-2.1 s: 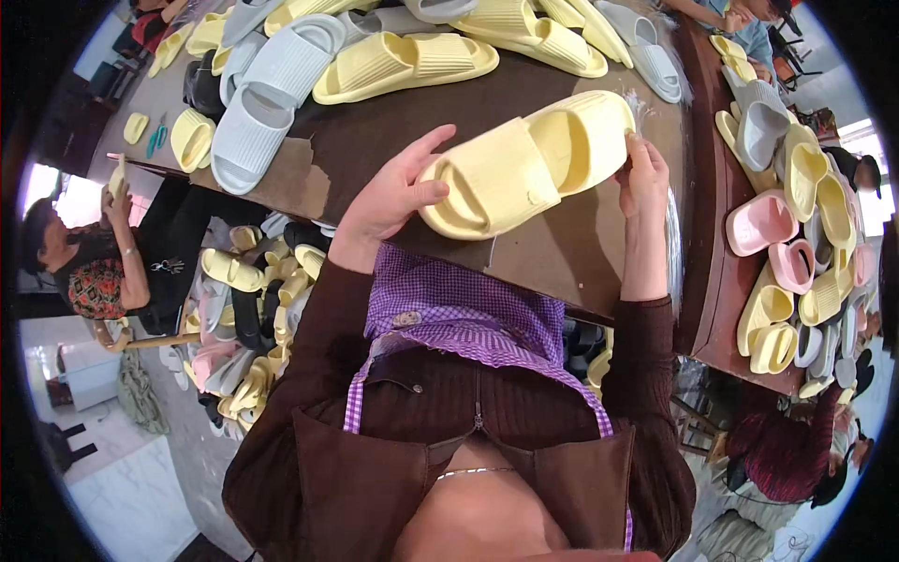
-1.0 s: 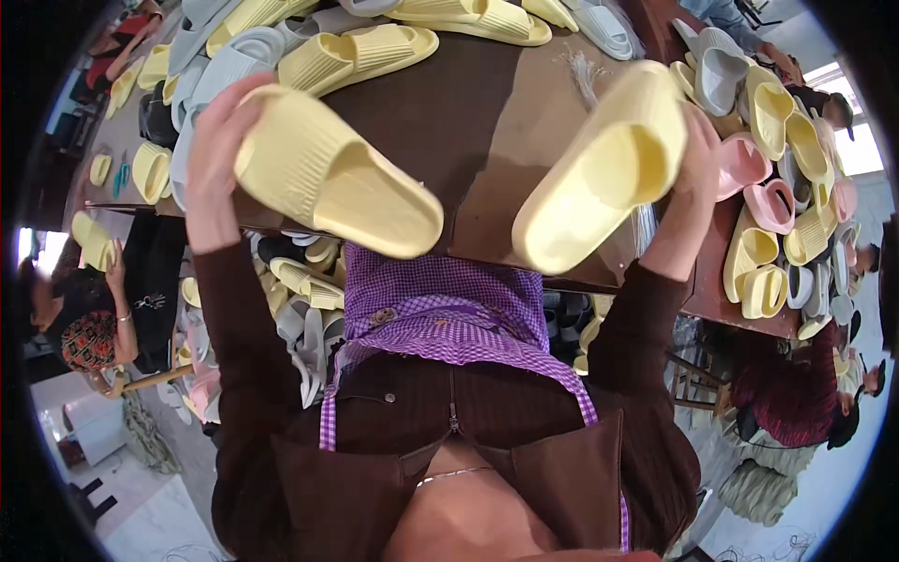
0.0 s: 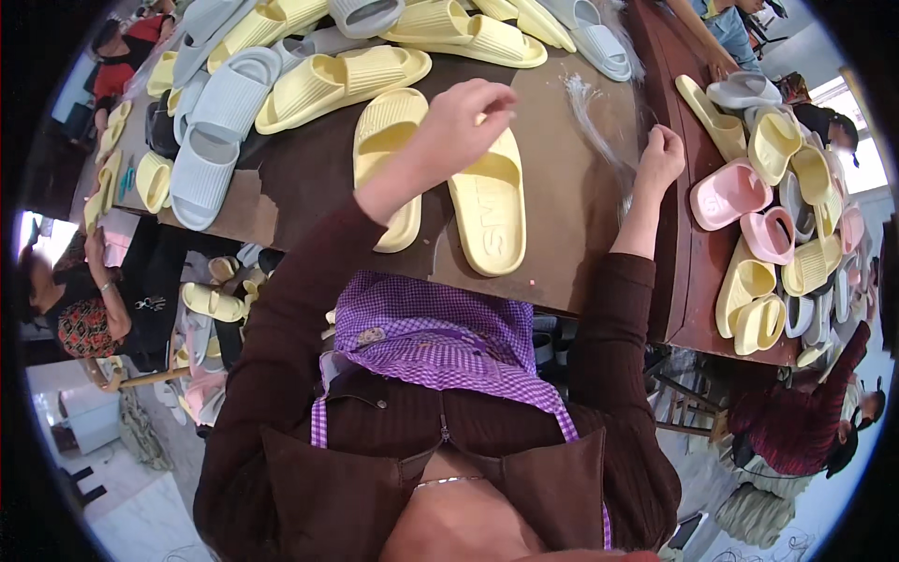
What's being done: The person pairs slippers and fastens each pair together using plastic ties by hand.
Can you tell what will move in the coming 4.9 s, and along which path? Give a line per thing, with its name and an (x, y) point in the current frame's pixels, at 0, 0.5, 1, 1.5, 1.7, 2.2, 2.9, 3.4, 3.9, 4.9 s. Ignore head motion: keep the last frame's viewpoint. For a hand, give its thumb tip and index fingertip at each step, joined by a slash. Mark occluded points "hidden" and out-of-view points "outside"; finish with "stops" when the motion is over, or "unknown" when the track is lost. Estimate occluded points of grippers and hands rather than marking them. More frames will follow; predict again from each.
thin clear plastic tie: hidden hidden hidden (437, 155) (443, 178) (436, 256) (452, 229) (453, 171) (466, 152) (483, 78)
left hand: (508, 115)/(510, 99) (602, 118)/(602, 109) (486, 8)/(484, 9) (434, 156)/(431, 151) (429, 188)/(429, 182) (395, 270)/(399, 262) (414, 237)/(416, 232) (441, 186)/(436, 187) (446, 181)/(442, 180) (418, 155)/(416, 149)
right hand: (654, 129)/(655, 125) (610, 124)/(608, 118) (614, 149)/(614, 144) (555, 149)/(550, 123) (489, 193)/(484, 175) (499, 253)/(496, 246) (492, 200)/(493, 197) (504, 159)/(495, 152) (502, 101)/(516, 107) (492, 91)/(490, 85)

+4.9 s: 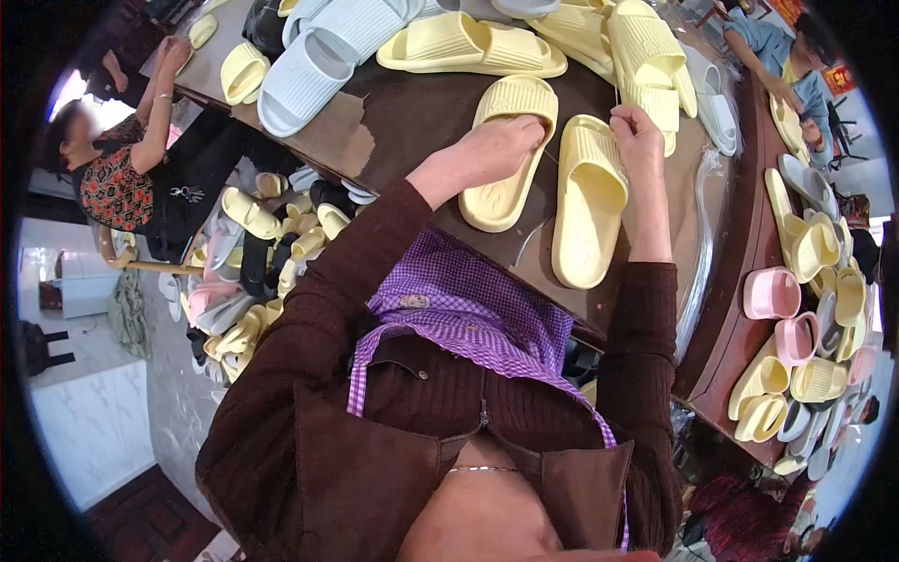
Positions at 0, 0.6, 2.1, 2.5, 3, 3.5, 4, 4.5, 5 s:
yellow slide slipper: (508, 152) (508, 153) (515, 167) (531, 177) stops
yellow slide slipper: (590, 201) (590, 201) (574, 207) (579, 212) stops
thin clear plastic tie: (615, 101) (543, 85) (606, 89) (611, 104) (607, 102) stops
left hand: (533, 148)/(533, 141) (537, 143)/(537, 138) (609, 102)/(612, 93) (599, 107)/(601, 106) (594, 100)/(600, 103) stops
right hand: (615, 116)/(615, 109) (560, 91)/(554, 87) (618, 99)/(613, 92) (629, 115)/(626, 109) (614, 121)/(615, 113) (611, 123)/(611, 118) stops

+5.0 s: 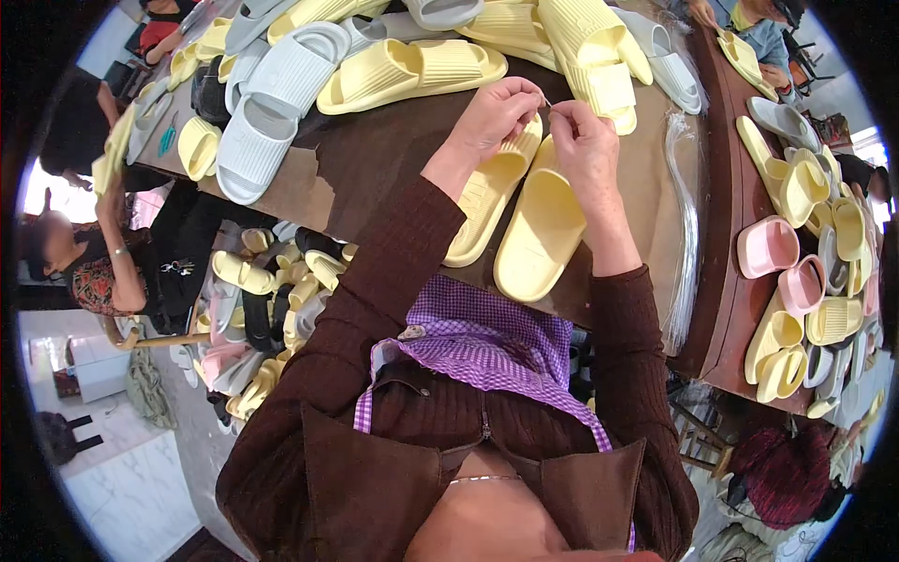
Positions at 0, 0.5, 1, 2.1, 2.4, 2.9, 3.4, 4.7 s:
yellow slide slipper: (490, 192) (488, 194) (477, 185) (508, 189) (583, 186) (792, 230) (789, 237) (788, 240)
yellow slide slipper: (542, 221) (541, 221) (548, 214) (579, 182) (665, 153) (836, 248) (831, 262) (827, 286)
thin clear plastic tie: (548, 103) (548, 107) (553, 121) hidden hidden hidden hidden hidden
left hand: (539, 97)/(544, 101) (541, 105)/(547, 106) (488, 83)/(495, 66) (281, 166)/outside (326, 130)/outside unknown
right hand: (557, 116)/(558, 112) (556, 115)/(557, 112) (611, 122)/(611, 109) (538, 184)/(546, 180) (628, 171)/(633, 166) (812, 260)/(814, 251) (809, 244)/(813, 228) (652, 115)/(647, 114)

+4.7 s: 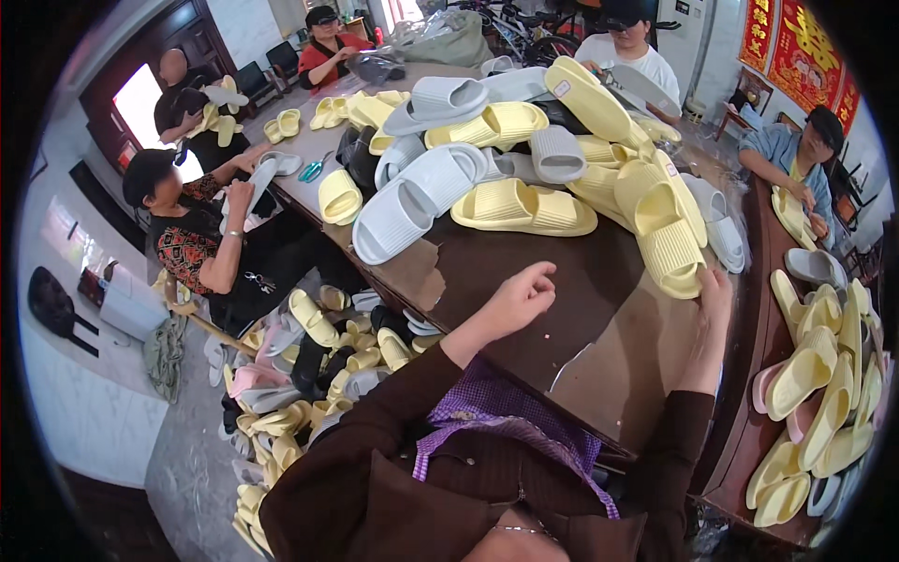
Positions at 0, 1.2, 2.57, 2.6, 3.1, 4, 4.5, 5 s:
yellow slide slipper: (653, 197) (561, 273) (549, 301) stops
yellow slide slipper: (673, 253) (625, 281) (606, 324) stops
thin clear plastic tie: hidden hidden hidden hidden hidden (684, 317) (632, 244) (554, 247)
left hand: (551, 297)/(552, 269) (515, 276)/(521, 268) (534, 253)/(533, 237) (535, 256)/(534, 239) (571, 278)/(575, 259) (680, 308)/(680, 307) (652, 256)/(650, 262) (558, 242)/(563, 249)
right hand: (699, 273)/(695, 272) (659, 297)/(651, 297) (722, 315)/(724, 310) (723, 319)/(725, 315) (721, 332)/(722, 333) (702, 302)/(704, 299) (692, 320)/(694, 318) (697, 307)/(698, 297)

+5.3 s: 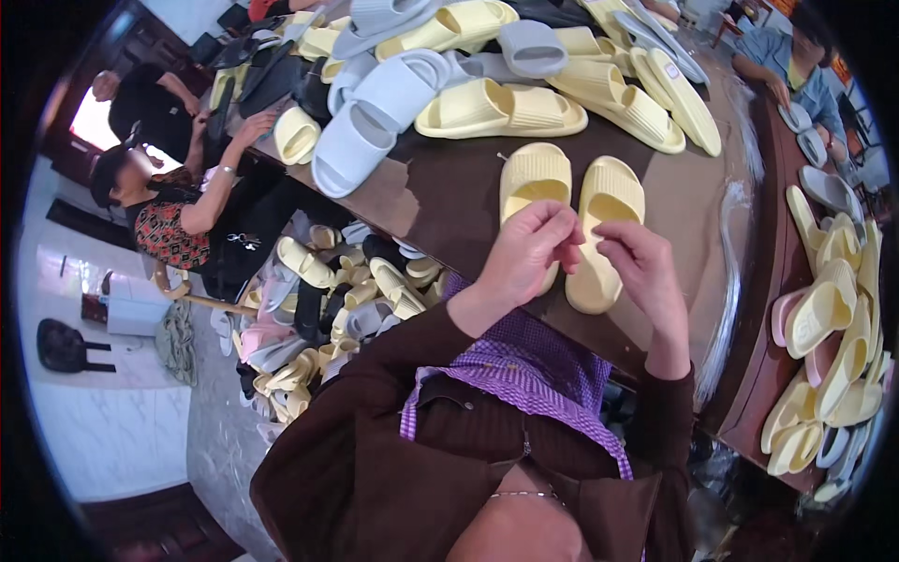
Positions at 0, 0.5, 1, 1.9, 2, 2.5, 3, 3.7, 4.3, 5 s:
thin clear plastic tie: (562, 225) (533, 239) (534, 268) (505, 258) (503, 259) (559, 324) (581, 276) (601, 208) (617, 212) (650, 216)
left hand: (561, 212)/(571, 221) (541, 232)/(550, 236) (546, 265)/(556, 271) (527, 287)/(539, 287) (525, 287)/(537, 290) (533, 280)/(542, 288) (555, 266)/(564, 274) (563, 204)/(565, 203) (550, 199)/(553, 201) (515, 232)/(524, 232)
right hand: (611, 242)/(608, 224) (596, 302)/(592, 287) (590, 303)/(584, 290) (606, 292)/(602, 276) (604, 298)/(601, 283) (615, 315)/(613, 301) (609, 300)/(607, 290) (646, 222)/(640, 208) (664, 202)/(666, 205) (683, 218)/(680, 227)

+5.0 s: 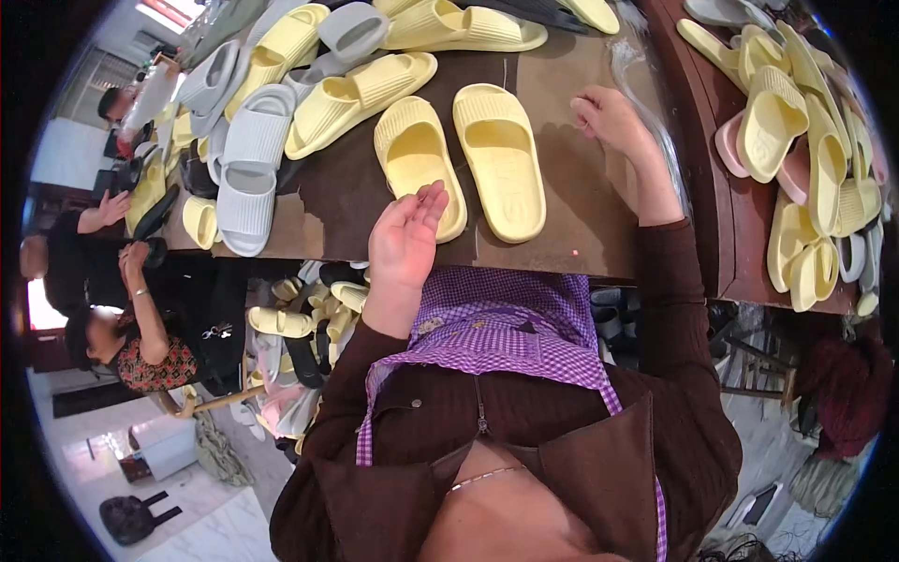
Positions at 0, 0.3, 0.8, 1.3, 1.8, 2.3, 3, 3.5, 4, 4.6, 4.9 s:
yellow slide slipper: (419, 166) (419, 166) (419, 166) (419, 166) (419, 166) (436, 187) (450, 180) stops
yellow slide slipper: (499, 162) (499, 162) (499, 162) (499, 162) (499, 162) (505, 180) (507, 184) stops
thin clear plastic tie: (541, 115) (540, 108) (491, 75) (407, 91) (431, 87) (475, 76) (493, 67) (478, 86) stops
left hand: (409, 199)/(417, 195) (420, 188)/(428, 184) (430, 137)/(434, 137) (440, 133)/(441, 131) (441, 133)/(444, 136) (470, 85)/(466, 73) (472, 86)/(476, 87) (461, 83)/(467, 86) (457, 82)/(464, 89) (462, 88)/(468, 90) (468, 88)/(472, 89)
right hand: (574, 100)/(578, 111) (558, 100)/(563, 110) (498, 82)/(507, 81) (424, 89)/(421, 87) (441, 81)/(439, 78) (491, 80)/(488, 73) (505, 84)/(502, 79) (498, 95)/(495, 89) (497, 103)/(493, 97) (490, 100)/(490, 96) (490, 98)/(490, 94)

